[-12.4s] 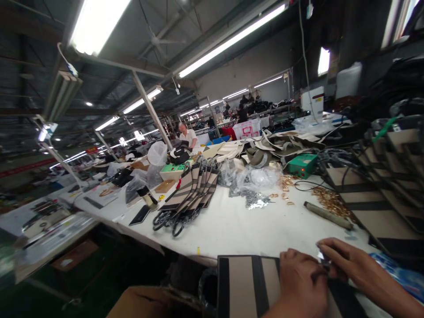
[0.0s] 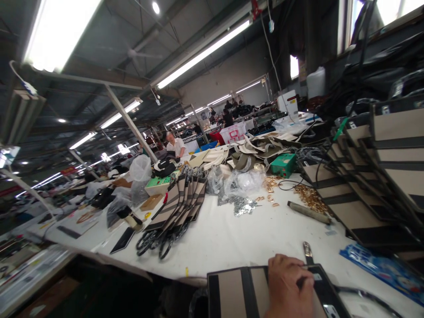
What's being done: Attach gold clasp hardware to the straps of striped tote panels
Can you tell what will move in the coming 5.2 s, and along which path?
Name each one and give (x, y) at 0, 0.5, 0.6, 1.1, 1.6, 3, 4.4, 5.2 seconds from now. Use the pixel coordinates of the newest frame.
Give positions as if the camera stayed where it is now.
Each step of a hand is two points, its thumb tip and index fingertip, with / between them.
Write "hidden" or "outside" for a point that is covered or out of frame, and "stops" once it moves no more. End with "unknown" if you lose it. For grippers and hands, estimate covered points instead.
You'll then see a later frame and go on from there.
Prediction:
olive-wrapped hand tool: (309, 213) (309, 213) (309, 213) (309, 213) (306, 213) (331, 258) (315, 260) (318, 258)
left hand: (312, 284)/(316, 281) (313, 277)/(319, 277) (314, 278)/(319, 278) (312, 276)/(319, 279) (311, 279)/(318, 280) (314, 277)/(320, 277) (313, 283)/(316, 275) (316, 284)/(316, 276)

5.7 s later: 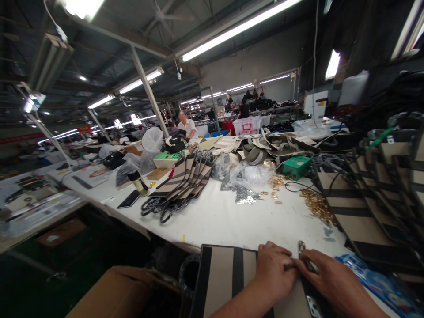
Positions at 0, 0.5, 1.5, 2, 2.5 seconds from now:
striped tote panel with handles: (255, 283) (258, 285) (263, 294) hidden hidden
olive-wrapped hand tool: (311, 268) (318, 268) (326, 240) (292, 240) (299, 244)
left hand: (301, 272)/(301, 270) (299, 272)/(293, 255) (302, 264)/(288, 258) unknown
right hand: (297, 262)/(300, 265) (305, 267)/(301, 265) (304, 226)/(313, 245) (273, 232)/(286, 250) (285, 232)/(296, 251)

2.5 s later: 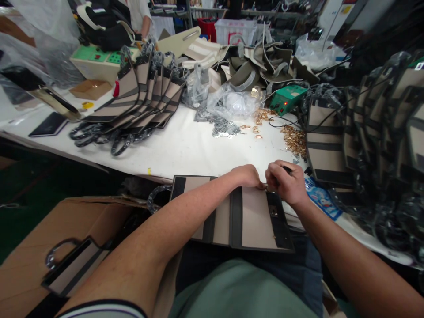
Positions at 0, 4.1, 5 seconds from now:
olive-wrapped hand tool: (279, 176) (275, 256) (281, 267)
right hand: (267, 165)/(272, 181) (268, 238)/(263, 243) (274, 234)/(270, 251)

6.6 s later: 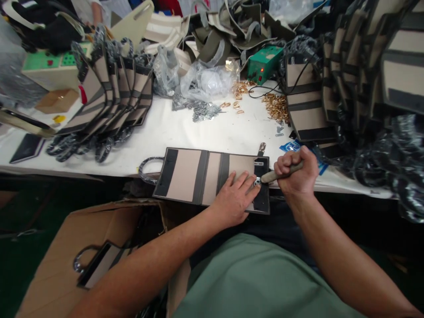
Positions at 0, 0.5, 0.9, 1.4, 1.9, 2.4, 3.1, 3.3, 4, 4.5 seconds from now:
striped tote panel with handles: (215, 178) (215, 178) (215, 178) (215, 178) (215, 178) (215, 178) (215, 178) (215, 178) (202, 182) hidden
olive-wrapped hand tool: (281, 172) (274, 172) (275, 170) (266, 162) (257, 169) (266, 173) (307, 205) (296, 225) (275, 206) hidden
left hand: (248, 211)/(260, 187) (249, 211)/(260, 186) (248, 210)/(260, 188) (249, 210)/(259, 188) (249, 210)/(259, 188) (249, 211)/(259, 189) (245, 206)/(259, 189) (244, 205)/(258, 189) (246, 224)/(246, 189) unknown
right hand: (303, 147)/(298, 164) (277, 156)/(278, 172) (273, 150)/(276, 167) (250, 152)/(258, 169) (241, 163)/(252, 175) (259, 160)/(267, 176) (287, 189)/(288, 208) (286, 208)/(274, 217) (251, 206)/(252, 172) unknown

